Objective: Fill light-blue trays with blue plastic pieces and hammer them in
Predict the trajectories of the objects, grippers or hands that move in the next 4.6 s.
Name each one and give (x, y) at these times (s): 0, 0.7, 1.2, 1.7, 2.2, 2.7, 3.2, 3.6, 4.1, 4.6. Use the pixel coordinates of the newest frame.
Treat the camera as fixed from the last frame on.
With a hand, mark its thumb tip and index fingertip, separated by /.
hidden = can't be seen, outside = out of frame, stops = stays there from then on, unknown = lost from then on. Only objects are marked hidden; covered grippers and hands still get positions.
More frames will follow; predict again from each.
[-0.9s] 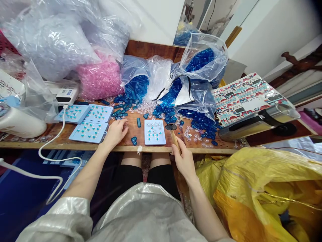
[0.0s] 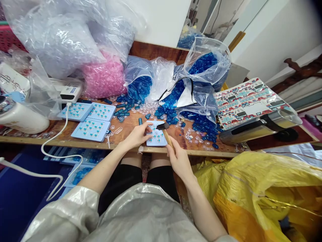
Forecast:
small hammer with wooden handle: (168, 137) (174, 140) (174, 142) (172, 142) (174, 139) (179, 142) (179, 144) (176, 145) (171, 142) (175, 141)
left hand: (150, 135)/(153, 125) (155, 131)/(156, 129) (157, 138)/(154, 136) (156, 137)/(152, 135) (154, 128)/(154, 125) (160, 125)/(163, 124) (161, 139)/(162, 138) (160, 138)/(162, 137) (160, 138)/(160, 135) (159, 135)/(160, 131)
right hand: (169, 146)/(166, 136) (174, 147)/(173, 139) (174, 150)/(173, 141) (173, 150)/(172, 140) (174, 146)/(173, 137) (180, 149)/(178, 141) (179, 151)/(177, 142) (177, 153)/(175, 144) (174, 151)/(172, 141) (175, 149)/(174, 138)

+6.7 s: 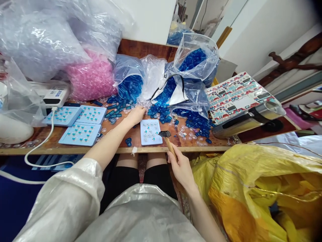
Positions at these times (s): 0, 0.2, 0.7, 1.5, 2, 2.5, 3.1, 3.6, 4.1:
small hammer with wooden handle: (169, 145) (174, 143) (177, 139) (176, 140) (176, 140) (178, 137) (173, 139) stops
left hand: (144, 113)/(147, 113) (140, 116)/(140, 116) (162, 118)/(166, 117) (158, 139)/(161, 132) (158, 134)/(157, 129) (158, 134)/(156, 129) (124, 116)/(126, 112) (132, 122)/(136, 115) (145, 126)/(148, 123)
right hand: (171, 153)/(169, 143) (175, 151)/(173, 142) (177, 145)/(175, 138) (176, 146)/(174, 139) (176, 146)/(174, 139) (176, 144)/(175, 135) (174, 145)/(172, 138) stops

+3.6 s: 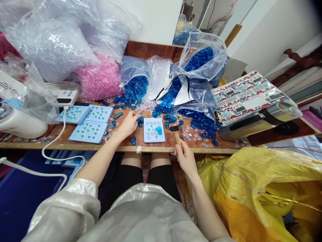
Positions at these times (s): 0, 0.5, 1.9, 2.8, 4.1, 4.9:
small hammer with wooden handle: (178, 139) (177, 138) (166, 128) (172, 135) (176, 139) (181, 140)
left hand: (136, 121)/(141, 115) (149, 125)/(152, 122) (150, 127)/(151, 126) (142, 121)/(143, 117) (154, 135)/(155, 134) (153, 115)/(158, 111)
right hand: (178, 145)/(176, 139) (177, 146)/(176, 138) (166, 136)/(165, 125) (172, 142)/(170, 132) (176, 148)/(174, 136) unknown

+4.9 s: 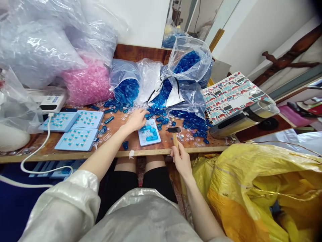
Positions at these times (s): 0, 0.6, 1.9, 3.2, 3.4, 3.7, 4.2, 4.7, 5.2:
small hammer with wooden handle: (173, 142) (177, 142) (182, 146) (169, 134) (167, 133) (165, 132) (164, 135) stops
light-blue square tray: (149, 133) (149, 133) (149, 133) (149, 133) (149, 133) (149, 131) (146, 133) (142, 133) (145, 131)
left hand: (145, 118)/(150, 114) (141, 115)/(143, 113) (144, 129)/(147, 127) (157, 133)/(155, 120) (158, 132)/(156, 121) (143, 132)/(140, 127) (127, 138)/(123, 125) (145, 131)/(141, 129) (148, 125)/(142, 123)

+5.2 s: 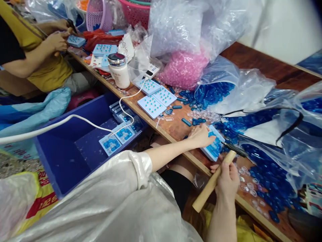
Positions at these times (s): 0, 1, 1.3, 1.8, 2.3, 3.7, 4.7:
small hammer with wooden handle: (226, 162) (223, 163) (223, 161) (226, 161) (226, 164) (238, 165) (236, 164)
light-blue square tray: (213, 143) (107, 144) (109, 142) (124, 146) (124, 146) hidden hidden
light-blue square tray: (152, 106) (152, 106) (152, 106) (164, 110) (208, 125) (200, 144) (198, 142)
left hand: (215, 138)/(206, 130) (106, 143)/(104, 148) (120, 149)/(113, 153) (159, 117)/(162, 109) (194, 141)/(199, 133) (205, 145)/(204, 141) (199, 133)/(200, 133)
right hand: (224, 160)/(220, 158) (221, 162)/(217, 162) (221, 161)/(216, 161) (222, 163)/(218, 161) (225, 164)/(221, 160) (241, 164)/(233, 162) (237, 162)/(231, 161)

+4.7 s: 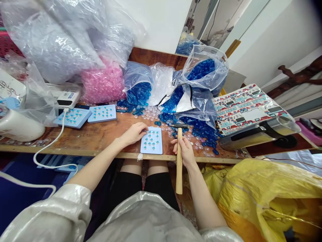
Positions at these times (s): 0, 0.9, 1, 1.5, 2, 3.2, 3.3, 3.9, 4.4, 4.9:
small hammer with wooden handle: (180, 139) (164, 133) (163, 135) (158, 132) (164, 137) (167, 135) (170, 136) (171, 140) (163, 135) (172, 141)
left hand: (146, 132)/(147, 132) (142, 125)/(143, 122) (137, 121)/(141, 118) (146, 133)/(148, 127) (137, 119)/(139, 119) (149, 128)/(150, 125) (145, 122)/(148, 120) (155, 133)/(156, 131) (155, 135)/(155, 126) (152, 121)/(153, 120)
right hand: (179, 137)/(177, 138) (165, 139)/(162, 131) (165, 141)/(162, 134) (159, 140)/(156, 133) (166, 143)/(164, 136) (167, 140)/(165, 133) (170, 142)/(168, 135) (172, 145)/(170, 138) (166, 142)/(163, 134) (174, 147)/(171, 140)

